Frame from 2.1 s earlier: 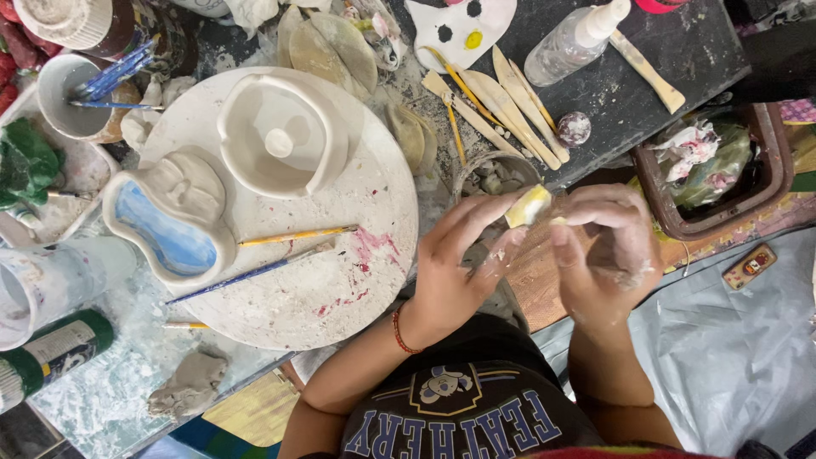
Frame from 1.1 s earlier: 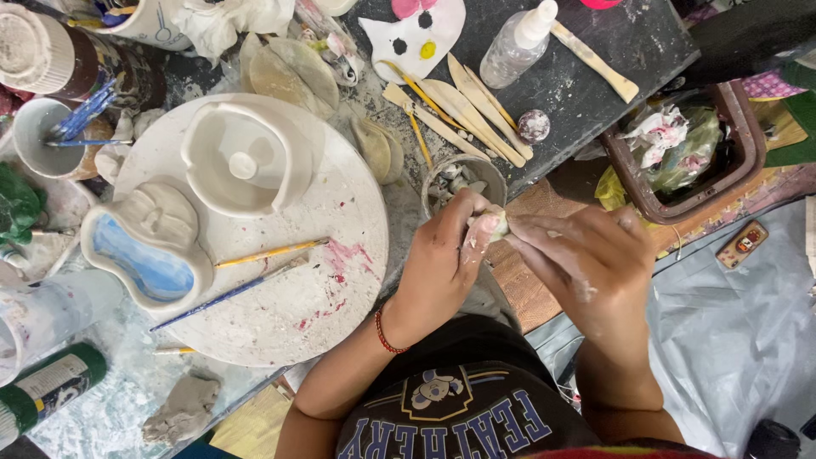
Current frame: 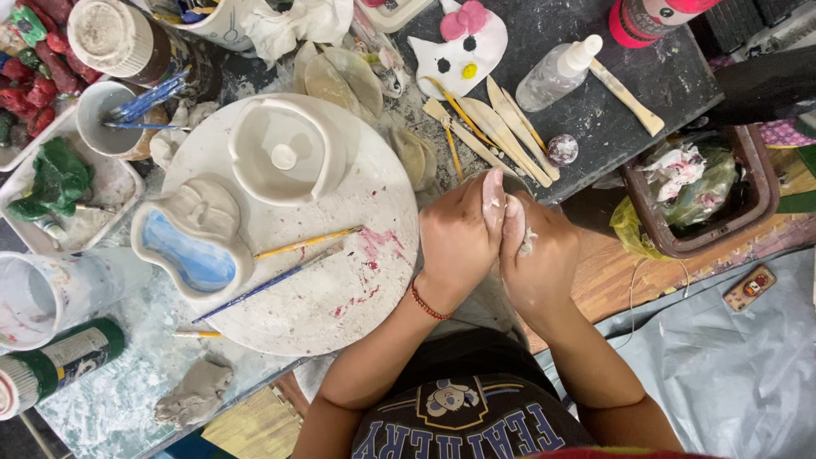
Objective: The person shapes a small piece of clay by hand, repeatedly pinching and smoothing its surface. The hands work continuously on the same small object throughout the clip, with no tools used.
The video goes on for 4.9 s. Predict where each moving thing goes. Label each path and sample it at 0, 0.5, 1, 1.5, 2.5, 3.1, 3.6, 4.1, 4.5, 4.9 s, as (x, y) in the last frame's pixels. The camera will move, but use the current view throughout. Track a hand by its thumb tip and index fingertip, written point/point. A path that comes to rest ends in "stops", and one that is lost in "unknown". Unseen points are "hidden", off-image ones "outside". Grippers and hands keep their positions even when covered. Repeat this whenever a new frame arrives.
left hand: (500, 183)/(499, 174) (482, 183)/(485, 192) (464, 181)/(477, 194) (493, 194)/(493, 211) (494, 175)/(499, 193) (489, 185)/(502, 192) (486, 199)/(513, 184) (489, 204)/(521, 188) (505, 218)/(503, 188) (506, 206)/(504, 191)
right hand: (510, 202)/(505, 214) (534, 189)/(520, 211) (513, 217)/(514, 197) (515, 199)/(518, 209) (517, 175)/(514, 200) (513, 199)/(517, 195) (503, 217)/(517, 194) (500, 218)/(513, 210) (515, 212)/(531, 202) (518, 211)/(530, 202)

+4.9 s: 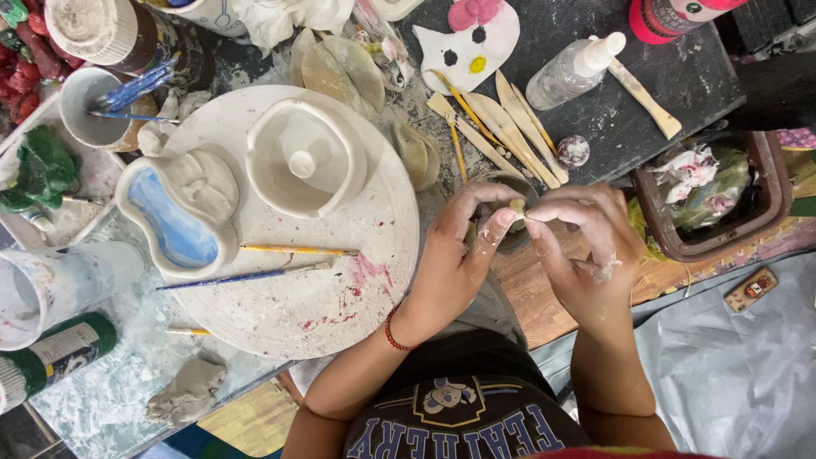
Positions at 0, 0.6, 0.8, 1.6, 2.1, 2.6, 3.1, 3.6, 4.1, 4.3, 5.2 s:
small pale yellow clay piece: (516, 209) (519, 223) (516, 224) (666, 259) (642, 245) (640, 255) (635, 254) (635, 256) (632, 260) (616, 251) (492, 224)
left hand: (513, 215)/(512, 198) (504, 211)/(518, 213) (502, 211)/(522, 220) (658, 245)/(663, 257) (637, 237)/(624, 253) (631, 246)/(630, 255) (627, 245)/(624, 254) (629, 247)/(623, 256) (628, 242)/(637, 263) (611, 239)/(612, 248) (463, 213)/(495, 164)
right hand: (526, 219)/(539, 211) (534, 232)/(541, 221) (540, 234)/(545, 222) (679, 266)/(699, 260) (654, 253)/(674, 253) (660, 262)/(678, 254) (651, 267)/(670, 257) (653, 265)/(676, 261) (754, 254)/(758, 244) (634, 267)/(666, 249) (486, 236)/(521, 203)

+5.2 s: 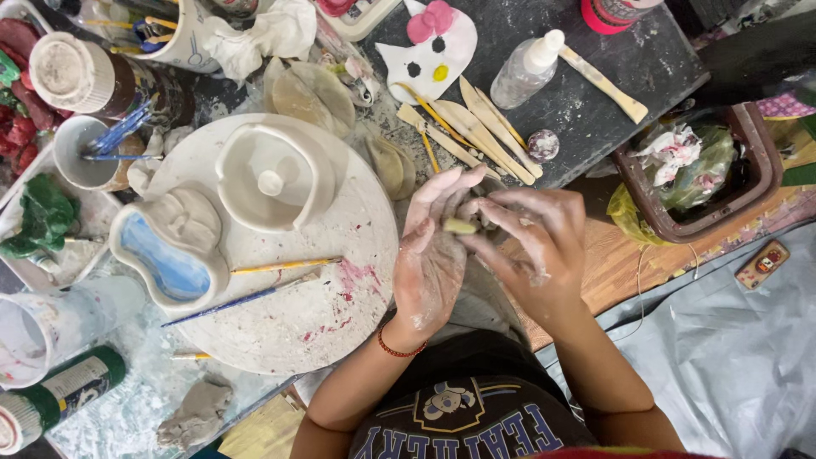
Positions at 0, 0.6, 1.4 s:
small pale yellow clay piece: (459, 226) (489, 216) (505, 219)
left hand: (426, 218)/(456, 168) (483, 230)/(494, 191) (489, 232)/(488, 214)
right hand: (458, 238)/(483, 203) (502, 228)/(503, 207) (516, 225)/(508, 203)

